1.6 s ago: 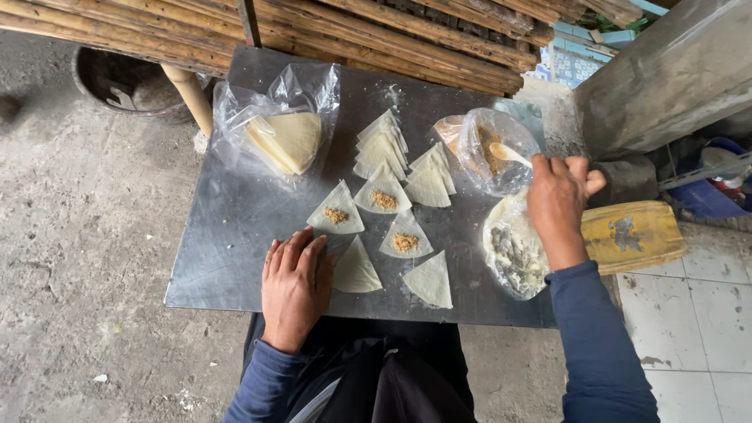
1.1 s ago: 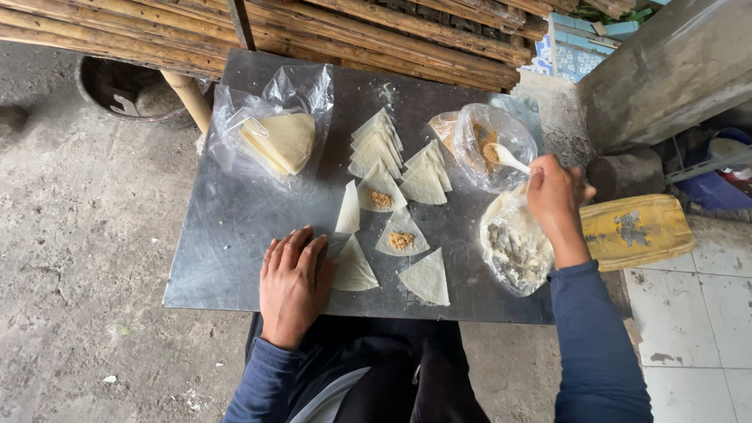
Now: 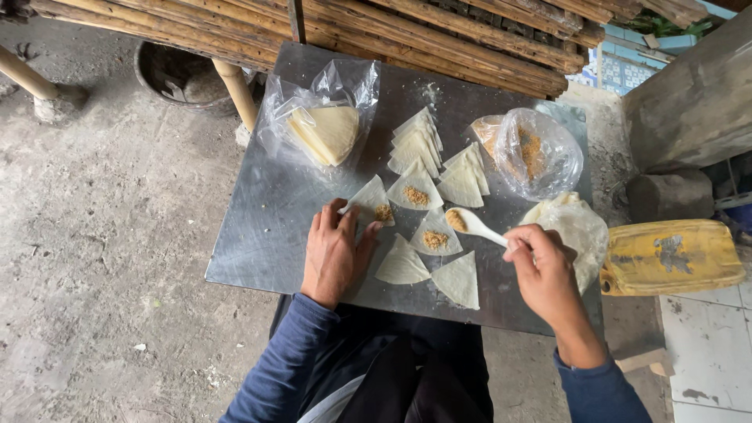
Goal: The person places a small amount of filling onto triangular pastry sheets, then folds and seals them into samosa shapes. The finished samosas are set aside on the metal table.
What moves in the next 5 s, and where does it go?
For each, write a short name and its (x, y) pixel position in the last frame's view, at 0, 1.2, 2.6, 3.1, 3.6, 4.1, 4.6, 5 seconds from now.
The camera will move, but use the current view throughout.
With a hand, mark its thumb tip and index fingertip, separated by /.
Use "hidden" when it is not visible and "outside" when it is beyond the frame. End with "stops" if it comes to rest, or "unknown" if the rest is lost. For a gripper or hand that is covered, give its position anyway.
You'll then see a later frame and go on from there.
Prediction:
white plastic spoon: (479, 228) (431, 256) (531, 227) (480, 283) (552, 246) (566, 195) (559, 188) (559, 188)
triangular pastry sheet: (401, 263) (401, 263) (401, 263) (401, 263) (401, 263) (408, 276) (385, 281) (381, 280)
left hand: (377, 226)/(357, 208) (384, 270)/(365, 209) (384, 266)/(368, 210) (386, 264)/(366, 208) (378, 254)/(363, 217) (383, 277)/(376, 270) (366, 278)/(359, 277) (370, 292)/(369, 282)
right hand: (517, 241)/(510, 236) (470, 272)/(470, 266) (567, 247)/(560, 242) (510, 310)/(507, 298) (579, 268)/(581, 264) (563, 235)/(569, 215) (417, 297)/(418, 280) (416, 294)/(412, 284)

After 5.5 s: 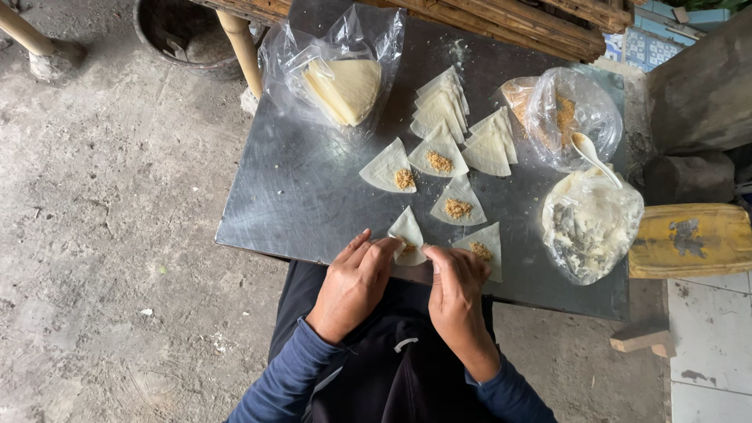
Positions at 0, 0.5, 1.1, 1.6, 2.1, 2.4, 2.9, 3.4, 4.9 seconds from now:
triangular pastry sheet: (407, 239) (403, 234) (404, 233) (405, 228) (406, 223) (406, 220) (407, 219) (405, 219) (405, 231)
left hand: (392, 258)/(395, 242) (395, 258)/(395, 246) (392, 261)/(398, 248) (398, 253)/(396, 238) (396, 232)/(392, 224) (400, 238)/(397, 229) (397, 227)/(392, 221) (396, 223)/(393, 221) (392, 238)/(399, 221)
right hand: (432, 262)/(425, 248) (409, 258)/(411, 244) (412, 267)/(411, 249) (420, 247)/(412, 234) (410, 250)/(410, 236) (410, 239)/(410, 226) (409, 236)/(407, 222) (406, 233)/(409, 218) (413, 248)/(413, 222)

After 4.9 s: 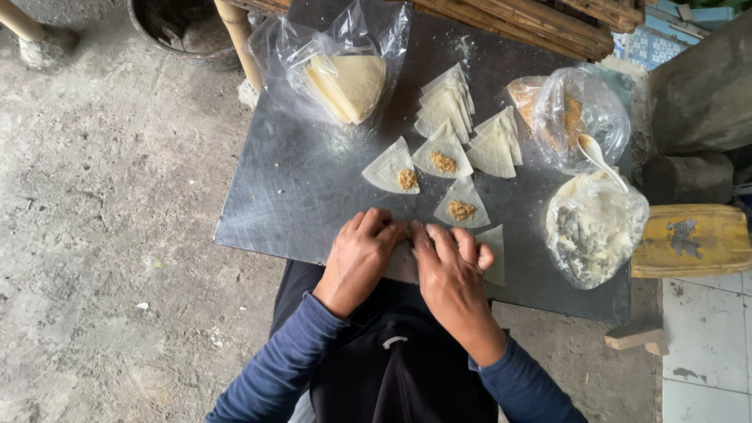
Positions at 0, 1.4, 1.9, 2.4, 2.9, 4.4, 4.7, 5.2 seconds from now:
triangular pastry sheet: (394, 169) (391, 172) (386, 169) (386, 171) (385, 170) (397, 225) (398, 223) (399, 216)
left hand: (393, 239)/(400, 221) (368, 176)/(358, 174) (364, 174)/(357, 174) (366, 177)/(361, 173) (366, 179)/(362, 176) (385, 237)/(385, 225) (389, 238)/(391, 216) (388, 245)/(393, 228)
right hand: (414, 248)/(414, 223) (414, 198)/(427, 194) (411, 191)/(418, 188) (413, 188)/(417, 187) (411, 189)/(415, 185) (420, 243)/(413, 224) (411, 241)/(410, 227) (404, 252)/(401, 234)

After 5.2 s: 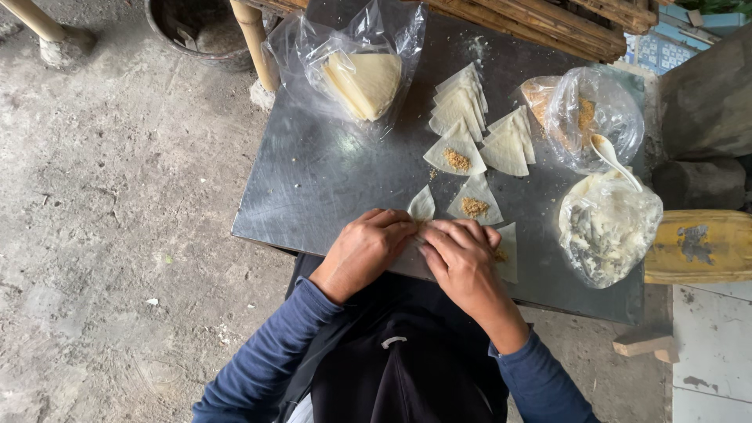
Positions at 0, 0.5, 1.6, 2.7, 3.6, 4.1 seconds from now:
triangular pastry sheet: (422, 211) (424, 210) (421, 204) (423, 199) (419, 183) (423, 189)
left hand: (408, 240)/(414, 224) (415, 238)/(415, 223) (410, 217)/(404, 212) (413, 211)/(415, 197) (405, 193)/(411, 175) (416, 193)/(414, 180)
right hand: (423, 248)/(421, 231) (420, 247)/(424, 231) (420, 230)/(426, 217) (427, 211)/(428, 204) (442, 202)/(430, 171) (432, 198)/(432, 183)

